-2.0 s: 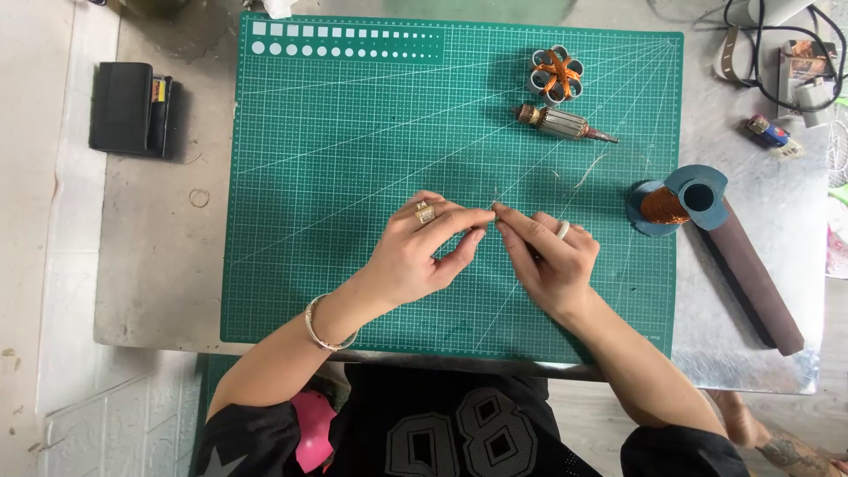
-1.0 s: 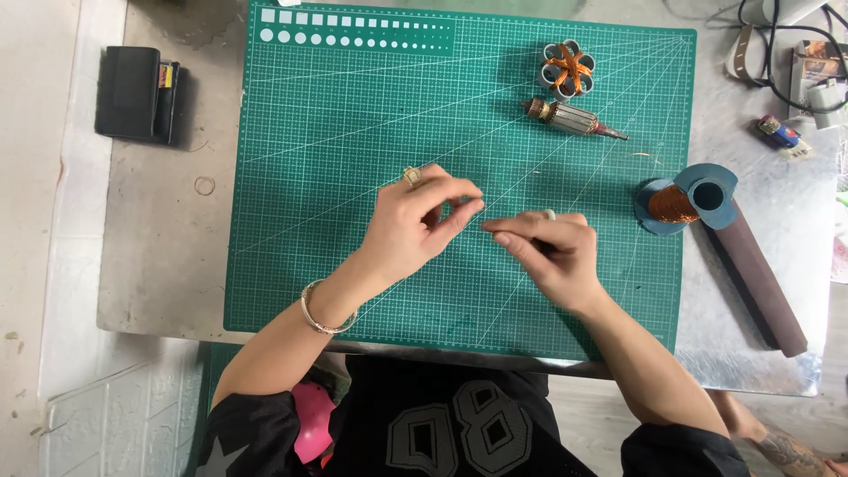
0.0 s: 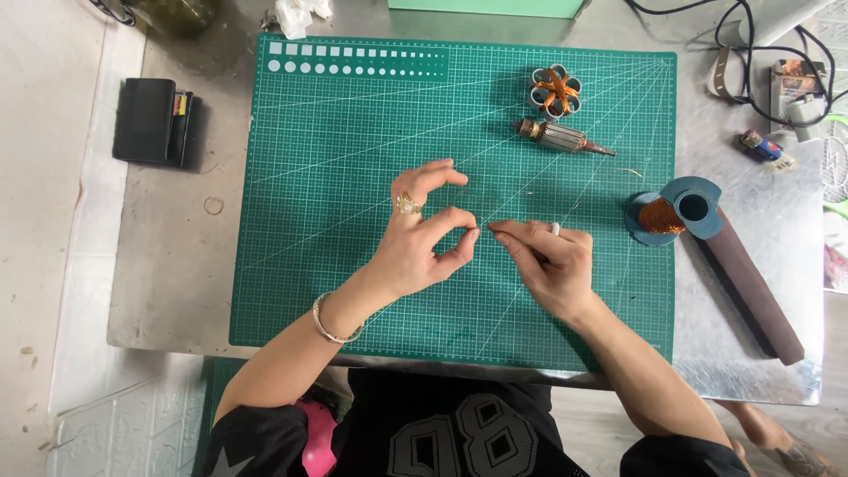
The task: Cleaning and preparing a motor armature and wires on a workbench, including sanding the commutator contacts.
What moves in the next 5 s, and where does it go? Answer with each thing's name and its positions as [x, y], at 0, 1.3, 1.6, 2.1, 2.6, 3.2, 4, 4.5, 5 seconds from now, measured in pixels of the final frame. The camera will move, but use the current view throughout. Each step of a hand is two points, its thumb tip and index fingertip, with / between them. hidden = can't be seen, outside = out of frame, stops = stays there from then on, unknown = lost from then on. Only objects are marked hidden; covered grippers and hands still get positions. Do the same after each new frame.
thin copper wire: [484, 227] [484, 223] [480, 231] [471, 236] [465, 232] [477, 238] [473, 239] [458, 213] [445, 180]
left hand: [475, 228]/[469, 231] [476, 225]/[481, 227] [469, 231]/[473, 236] [454, 229]/[454, 236] [431, 210]/[428, 216] [469, 239]/[469, 242] [448, 220]/[448, 227] [397, 181]/[397, 184] [303, 136]/[299, 135]
right hand: [499, 232]/[490, 227] [492, 228]/[484, 226] [489, 236]/[478, 235] [485, 244]/[476, 240] [488, 239]/[479, 239] [485, 241]/[475, 240] [488, 239]/[476, 239] [498, 234]/[488, 238] [557, 210]/[547, 210]

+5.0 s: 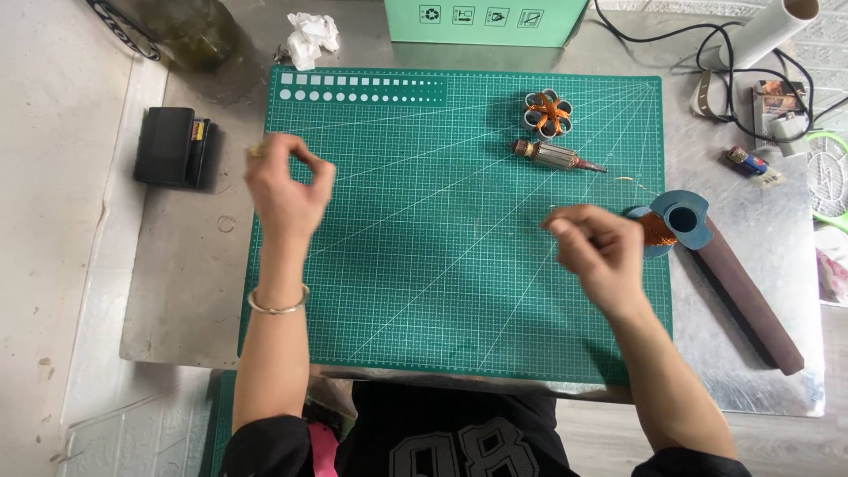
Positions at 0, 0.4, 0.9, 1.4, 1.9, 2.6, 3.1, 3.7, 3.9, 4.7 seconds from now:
thin copper wire: [444, 196] [500, 239] [487, 247] [477, 230] [449, 193] [422, 175] [509, 233] [493, 245] [487, 232] [483, 249]
left hand: [311, 158]/[308, 156] [440, 217]/[438, 221] [480, 247]/[482, 247] [448, 217]/[448, 217] [356, 163]/[356, 165] [234, 125]/[235, 128] [303, 152]/[304, 120] [486, 260]/[499, 236] [463, 236]/[470, 230] [478, 246]/[482, 250]
right hand: [551, 223]/[541, 224] [508, 241]/[500, 242] [495, 248]/[484, 246] [509, 239]/[501, 242] [541, 220]/[535, 224] [568, 202]/[561, 213] [514, 238]/[506, 236] [493, 251]/[488, 253] [503, 239]/[500, 239] [490, 250]/[482, 252]

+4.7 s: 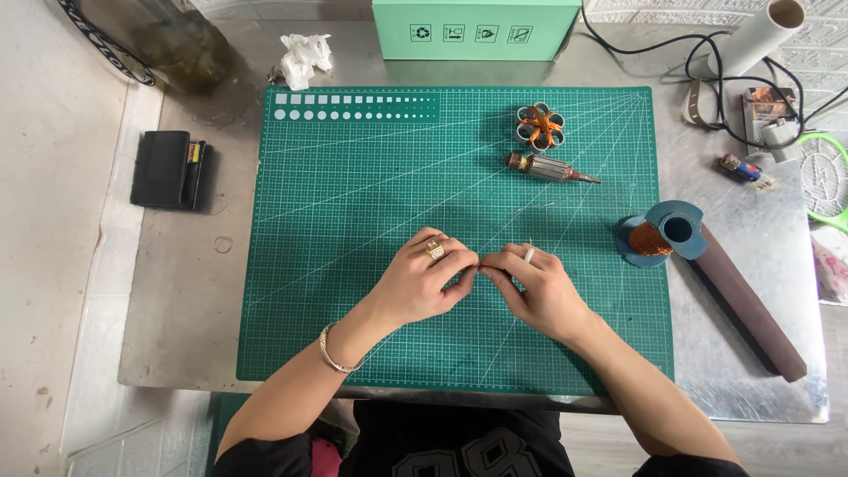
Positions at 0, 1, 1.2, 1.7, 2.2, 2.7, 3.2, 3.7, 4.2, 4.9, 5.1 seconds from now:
thin copper wire: [480, 265] [470, 268] [472, 267] [472, 273] [470, 273] [468, 267] [448, 228] [442, 210] [471, 192] [488, 208] [569, 241]
left hand: [475, 262]/[479, 266] [453, 264]/[452, 269] [459, 265]/[459, 267] [462, 272]/[464, 274] [458, 273]/[461, 275] [447, 256]/[445, 259] [359, 195]/[360, 198] [275, 176]/[268, 177] [235, 173]/[229, 176] [214, 174]/[226, 174] [379, 193]/[392, 202]
right hand: [486, 266]/[479, 269] [486, 272]/[475, 272] [489, 270]/[478, 270] [484, 277]/[471, 276] [481, 278]/[470, 278] [481, 270]/[466, 272] [521, 253]/[506, 255] [595, 233]/[588, 242] [705, 210]/[696, 216] [788, 208]/[779, 227] [579, 243]/[572, 243]

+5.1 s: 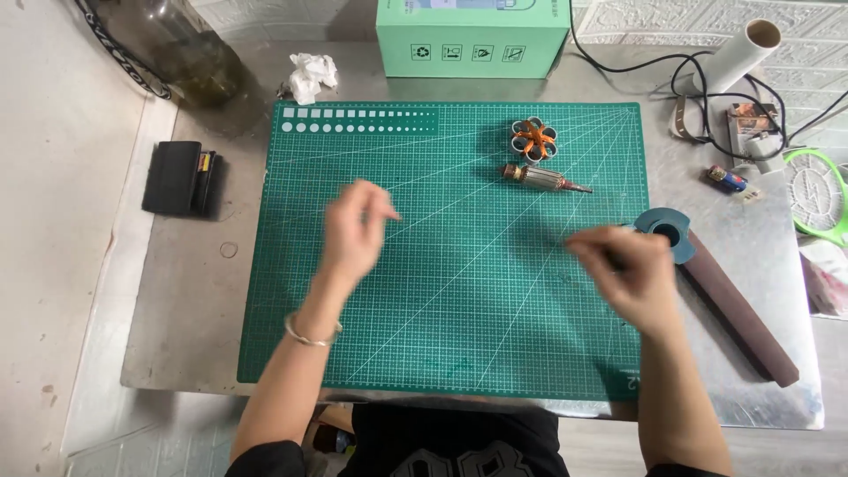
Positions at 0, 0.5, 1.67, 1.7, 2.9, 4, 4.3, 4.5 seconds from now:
thin copper wire: [562, 242] [496, 269] [482, 268] [477, 268] [481, 265] [476, 266] stops
left hand: [381, 197]/[393, 206] [484, 273]/[488, 278] [471, 272]/[472, 273] [474, 276]/[473, 277] [471, 267]/[484, 259] [472, 272]/[472, 273] [468, 265]/[466, 264] [458, 259]/[461, 265]
right hand: [571, 244]/[564, 244] [509, 271]/[503, 271] [483, 283]/[477, 256] [470, 290]/[463, 263] [489, 270]/[481, 273] [477, 273]/[468, 260] [484, 267]/[476, 268] [486, 264]/[480, 268]

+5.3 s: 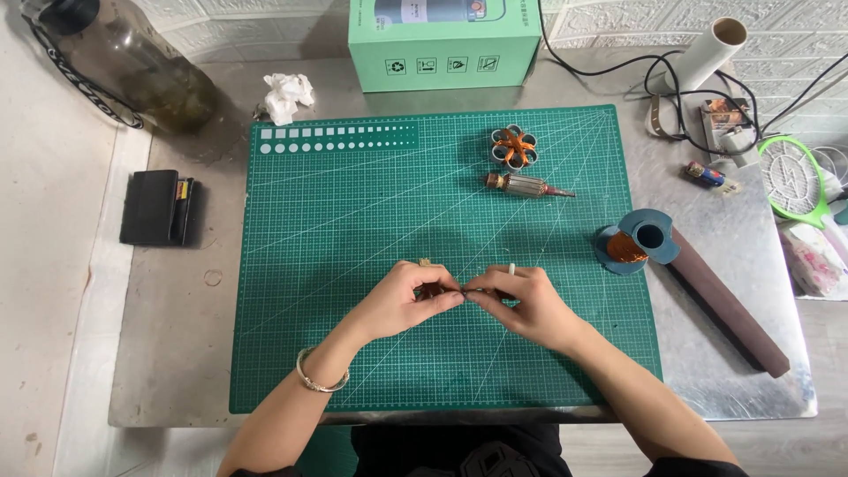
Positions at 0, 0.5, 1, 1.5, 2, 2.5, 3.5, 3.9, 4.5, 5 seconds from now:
thin copper wire: [464, 291] [463, 296] [457, 294] [462, 287] [460, 288] [471, 281] [465, 290] [463, 294] [458, 300] [449, 280]
left hand: [464, 298]/[465, 301] [458, 300]/[461, 302] [450, 289]/[444, 298] [454, 289]/[459, 288] [451, 287]/[456, 291] [462, 290]/[468, 280] [460, 291]/[461, 293] [459, 296]/[459, 301] [445, 294]/[443, 300] [397, 255]/[396, 260]
right hand: [471, 296]/[462, 293] [468, 299]/[463, 301] [468, 297]/[460, 298] [473, 291]/[463, 293] [472, 288]/[462, 294] [478, 281]/[469, 285] [474, 289]/[464, 294] [471, 294]/[461, 301] [470, 295]/[457, 300] [491, 282]/[477, 287]

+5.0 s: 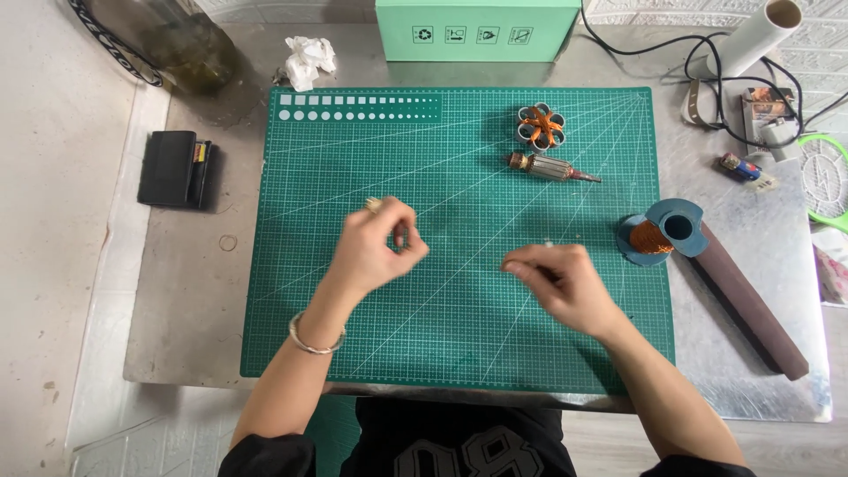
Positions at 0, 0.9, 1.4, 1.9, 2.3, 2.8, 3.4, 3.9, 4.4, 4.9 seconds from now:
metal motor armature: [550, 168] [550, 168] [550, 168] [547, 178] [466, 209] [439, 222] [438, 229] [439, 236] [445, 235] [446, 235]
thin copper wire: [465, 258] [483, 261] [559, 229] [566, 221] [533, 234] [497, 240] stops
left hand: [414, 230]/[413, 235] [462, 248]/[465, 254] [528, 194]/[533, 168] [537, 187]/[543, 151] [451, 204]/[456, 216] [438, 188]/[443, 217] [455, 220]/[438, 221] [456, 230]/[448, 228] [442, 217]/[463, 208] [444, 215]/[465, 216]
right hand: [508, 263]/[494, 267] [504, 260]/[496, 266] [569, 223]/[561, 230] [576, 220]/[568, 225] [543, 233]/[537, 235] [504, 240]/[497, 247] [495, 245]/[489, 254] [498, 245]/[492, 249] stops

